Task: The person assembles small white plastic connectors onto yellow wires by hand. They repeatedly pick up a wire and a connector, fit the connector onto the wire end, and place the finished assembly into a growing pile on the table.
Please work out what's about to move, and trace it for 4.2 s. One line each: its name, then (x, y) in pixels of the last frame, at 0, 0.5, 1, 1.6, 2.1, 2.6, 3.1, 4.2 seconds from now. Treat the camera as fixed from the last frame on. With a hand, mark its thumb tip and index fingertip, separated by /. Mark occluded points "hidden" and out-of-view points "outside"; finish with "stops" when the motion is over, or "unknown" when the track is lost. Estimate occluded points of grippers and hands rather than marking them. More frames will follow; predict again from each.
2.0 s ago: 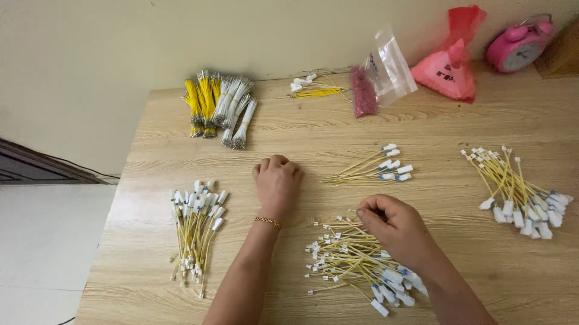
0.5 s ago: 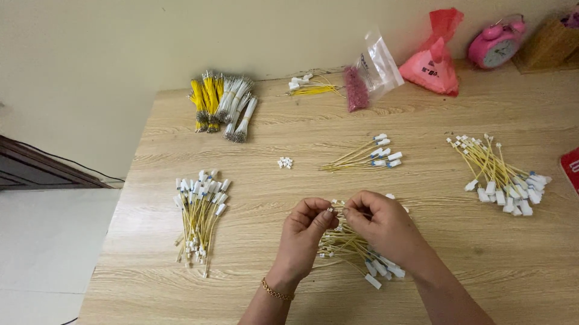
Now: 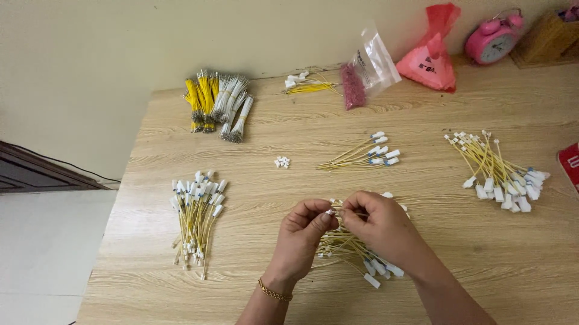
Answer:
yellow wire with white and blue plug: hidden hidden hidden hidden hidden (353, 153) (364, 184) (366, 219)
left hand: (327, 215)/(329, 207) (327, 215)/(330, 210) (326, 214)/(331, 207) (329, 217)/(333, 211) (330, 217)/(333, 213) (347, 148)/(342, 148) (349, 186)/(343, 184) (324, 216)/(332, 217)
right hand: (344, 214)/(346, 216) (345, 212)/(347, 214) (344, 215)/(348, 213) (343, 217)/(349, 214) (342, 215)/(345, 216) (367, 198)/(365, 190) (390, 175)/(379, 175) (346, 222)/(347, 219)

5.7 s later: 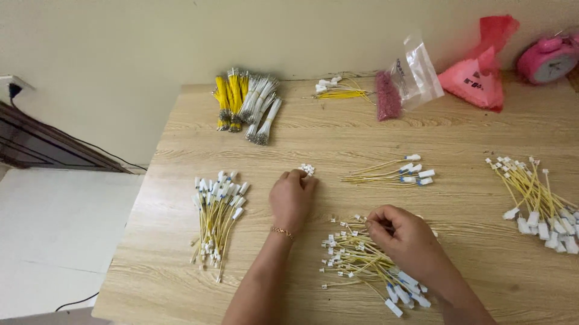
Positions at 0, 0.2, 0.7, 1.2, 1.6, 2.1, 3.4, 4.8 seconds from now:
yellow wire with white and blue plug: (394, 227) (395, 226) (386, 236) (388, 247) (389, 246) (390, 247) (395, 240) hidden
yellow wire with white and blue plug: hidden hidden hidden hidden hidden hidden (383, 176) (381, 231)
small white plastic connector: hidden hidden (339, 222) (350, 238) (349, 236) (354, 239) hidden hidden
left hand: (314, 179)/(304, 176) (313, 175)/(305, 175) (338, 224)/(340, 215) (347, 242)/(350, 233) (344, 237)/(349, 228) (347, 241)/(351, 233) (362, 191)/(360, 179) (334, 244)/(335, 246)
right hand: (370, 227)/(371, 227) (372, 223)/(373, 225) (366, 235)/(365, 237) (365, 244)/(367, 247) (366, 243)/(368, 247) (368, 244)/(368, 245) (364, 238)/(365, 232) (433, 227)/(423, 217)

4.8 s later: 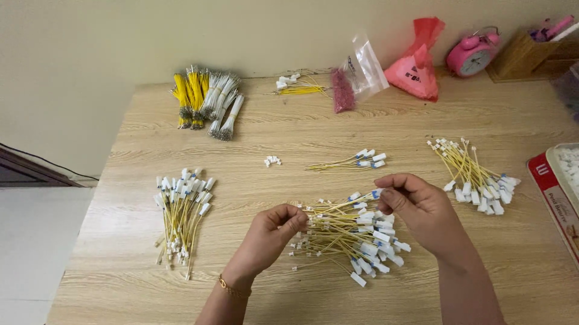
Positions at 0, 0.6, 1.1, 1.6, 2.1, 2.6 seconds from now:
yellow wire with white and blue plug: (344, 202) (347, 203) (348, 212) (350, 213) (349, 210) (349, 207)
left hand: (304, 219)/(305, 221) (316, 215)/(319, 216) (319, 216)/(324, 218) (316, 214)/(321, 214) (315, 209)/(323, 210) (316, 205)/(321, 205)
right hand: (386, 192)/(379, 186) (387, 198)/(379, 192) (329, 216)/(330, 211) (333, 214)/(333, 215) (332, 210)/(331, 212) (333, 204)/(335, 204)

